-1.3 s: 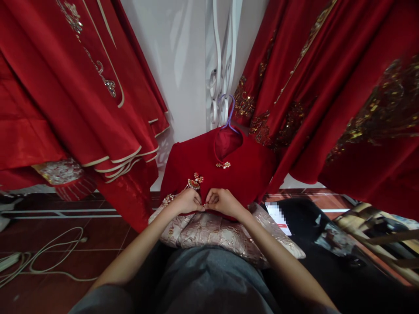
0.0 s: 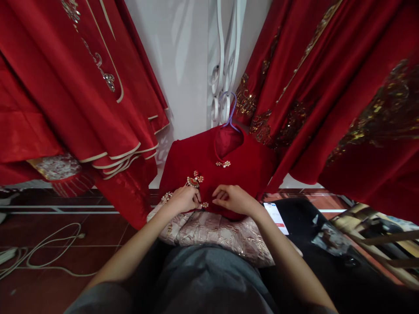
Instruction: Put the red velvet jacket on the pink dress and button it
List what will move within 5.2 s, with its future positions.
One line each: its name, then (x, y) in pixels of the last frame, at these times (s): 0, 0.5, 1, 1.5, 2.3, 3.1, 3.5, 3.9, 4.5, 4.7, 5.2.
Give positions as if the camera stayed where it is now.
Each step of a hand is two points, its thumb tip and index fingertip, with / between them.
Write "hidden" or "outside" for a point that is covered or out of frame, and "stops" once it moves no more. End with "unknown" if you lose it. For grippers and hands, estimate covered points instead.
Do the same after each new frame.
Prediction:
red velvet jacket: (219, 173) (218, 172) (219, 172) (220, 171) (220, 173) (224, 175) (224, 176) (222, 176) (223, 149) (222, 145) (182, 168)
pink brocade dress: (216, 233) (216, 233) (216, 233) (216, 233) (216, 233) (216, 233) (216, 233) (216, 233) (216, 233) (216, 233) (219, 212)
left hand: (198, 206)/(200, 204) (201, 208)/(199, 205) (203, 208)/(200, 205) (200, 177)/(201, 178) (206, 177)/(207, 181) (223, 163)/(223, 162) (226, 166)/(228, 165) (218, 162)/(219, 159) (172, 135)/(179, 128) (175, 134)/(178, 129) (192, 145)/(192, 146)
right hand: (215, 202)/(214, 198) (209, 206)/(208, 203) (207, 207)/(207, 204) (226, 208)/(225, 203) (228, 216)/(224, 212) (237, 200)/(231, 193) (238, 198)/(231, 191) (236, 162)/(228, 158) (245, 144)/(262, 139) (250, 138)/(261, 137) (260, 145)/(266, 155)

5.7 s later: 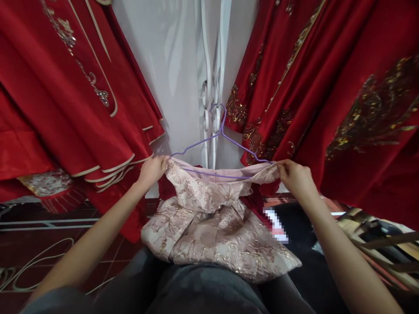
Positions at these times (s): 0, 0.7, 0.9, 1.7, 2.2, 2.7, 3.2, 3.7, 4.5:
pink brocade dress: (215, 225) (216, 228) (217, 228) (220, 231) (219, 231) (220, 232) (218, 230) (215, 225) (216, 225)
left hand: (170, 158)/(168, 161) (223, 183)/(223, 183) (225, 187)/(225, 187) (229, 197)/(229, 197) (231, 194)/(231, 194) (235, 192)/(234, 194) (223, 179)/(225, 181) (160, 164)/(160, 166) (194, 145)/(195, 148)
right hand: (279, 166)/(275, 166) (258, 169)/(255, 171) (259, 167)/(255, 168) unknown

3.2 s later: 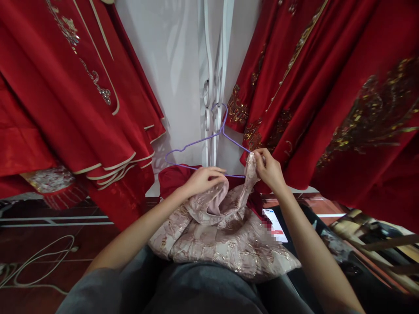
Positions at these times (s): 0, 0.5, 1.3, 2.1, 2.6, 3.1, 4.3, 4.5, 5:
red velvet jacket: (175, 178) (175, 178) (175, 178) (172, 150) (194, 156) (194, 160) (212, 160) (212, 162) (218, 158)
pink brocade dress: (217, 229) (214, 223) (216, 224) (214, 220) (212, 242) stops
left hand: (223, 179)/(225, 180) (160, 163)/(160, 165) (194, 145)/(195, 147) (171, 132)/(167, 131) (176, 156)/(176, 154) (172, 143)/(172, 147) (122, 143)/(126, 149) (132, 151)/(131, 157) (129, 143)/(130, 142)
right hand: (255, 154)/(252, 155) (256, 153)/(255, 155) (255, 154)/(256, 156) (254, 154)/(255, 158) (233, 141)/(230, 164) (222, 152)/(222, 168) (301, 153)/(298, 152) (304, 158)/(297, 162) unknown

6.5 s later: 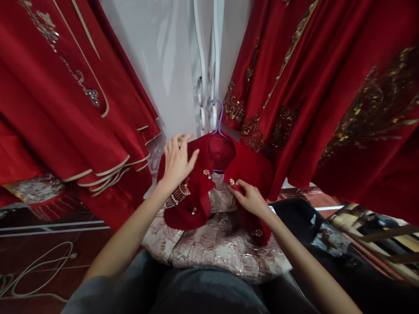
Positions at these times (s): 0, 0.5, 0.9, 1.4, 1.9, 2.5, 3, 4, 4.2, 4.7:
red velvet jacket: (219, 166) (214, 176) (215, 168) (214, 169) (212, 177) stops
left hand: (201, 155)/(193, 140) (190, 154)/(189, 146) (207, 179)/(214, 172) (198, 179)/(205, 179) (205, 179)/(209, 176) (213, 183)/(214, 174) (213, 179)/(216, 175) (214, 178)/(218, 175) (216, 181)/(219, 176) (211, 177)/(217, 173)
right hand: (231, 189)/(235, 192) (210, 184)/(215, 191) (231, 182)/(227, 166) (227, 187)/(226, 178) (217, 183)/(214, 176) (220, 179)/(218, 175) stops

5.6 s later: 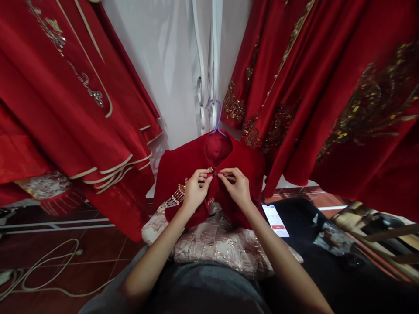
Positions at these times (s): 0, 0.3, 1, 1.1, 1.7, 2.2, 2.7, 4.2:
left hand: (212, 178)/(210, 173) (202, 177)/(207, 174) (208, 178)/(214, 175) (212, 179)/(216, 175) (216, 179)/(218, 178) (217, 172)/(220, 175) (222, 186)/(227, 183) (190, 190)/(184, 184)
right hand: (221, 175)/(220, 173) (221, 175)/(219, 173) (222, 175)/(219, 173) (222, 175)/(219, 172) (220, 176)/(221, 172) (217, 186)/(219, 168) (237, 182)/(236, 170) (201, 193)/(200, 190)

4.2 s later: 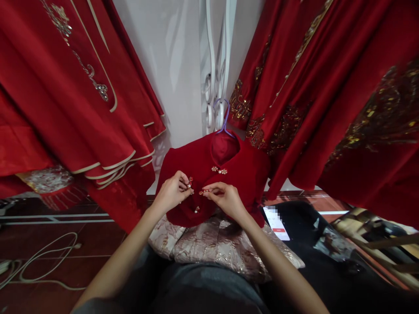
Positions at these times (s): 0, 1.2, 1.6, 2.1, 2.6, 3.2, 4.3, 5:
left hand: (193, 189)/(187, 183) (195, 186)/(195, 183) (194, 200)/(194, 199) (193, 219)/(197, 213) (200, 211)/(202, 211) (201, 212)/(200, 211) (201, 216)/(199, 212) (205, 197)/(199, 195)
right hand: (205, 193)/(204, 190) (199, 182)/(196, 181) (213, 193)/(210, 190) (213, 214)/(212, 210) (217, 218)/(214, 214) (206, 209)/(204, 206) (215, 212)/(214, 203) (213, 217)/(215, 211)

